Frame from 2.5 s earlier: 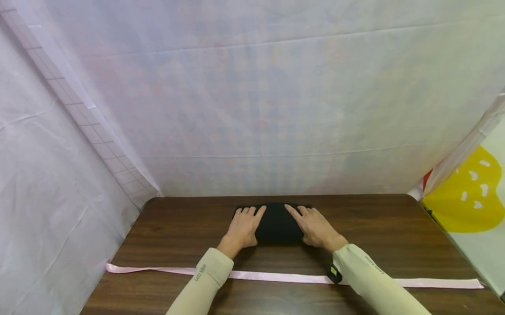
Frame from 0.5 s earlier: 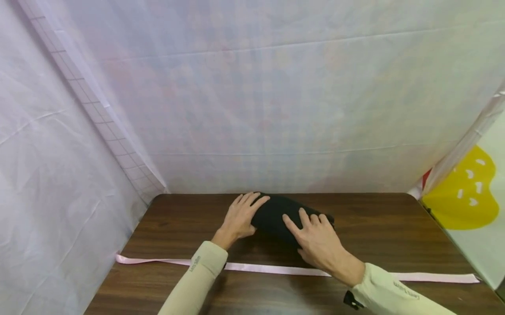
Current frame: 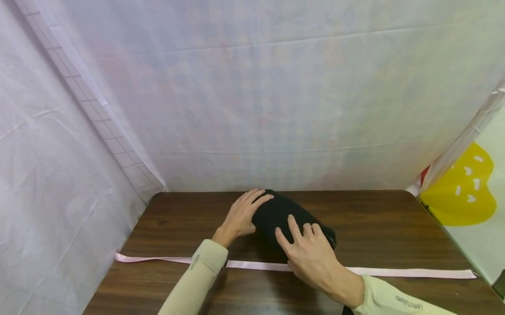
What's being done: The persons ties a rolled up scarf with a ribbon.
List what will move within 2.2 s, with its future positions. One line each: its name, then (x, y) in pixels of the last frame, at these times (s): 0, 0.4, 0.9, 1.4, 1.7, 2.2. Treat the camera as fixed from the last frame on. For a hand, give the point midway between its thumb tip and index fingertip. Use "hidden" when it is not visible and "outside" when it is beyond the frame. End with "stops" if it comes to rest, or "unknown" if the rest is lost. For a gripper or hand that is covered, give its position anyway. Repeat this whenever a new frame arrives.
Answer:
black rolled-up scarf: (289, 221) (295, 234) (293, 247) (289, 253) (287, 256) (285, 253)
left hand: (271, 208) (282, 215) (287, 225) (284, 225) stops
right hand: (288, 242) (284, 251) (282, 266) (275, 271) (274, 287) (265, 286)

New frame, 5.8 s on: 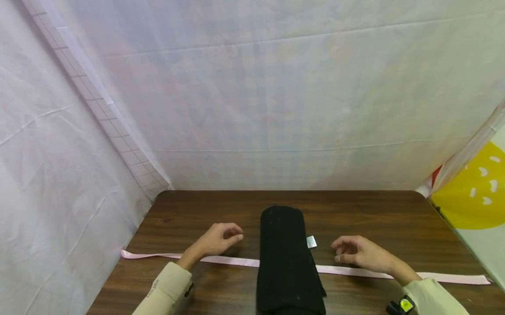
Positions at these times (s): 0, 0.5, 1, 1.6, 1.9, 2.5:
left hand: (250, 234) (253, 241) (255, 254) (253, 259) (252, 259) (254, 254)
right hand: (338, 251) (337, 261) (335, 265) stops

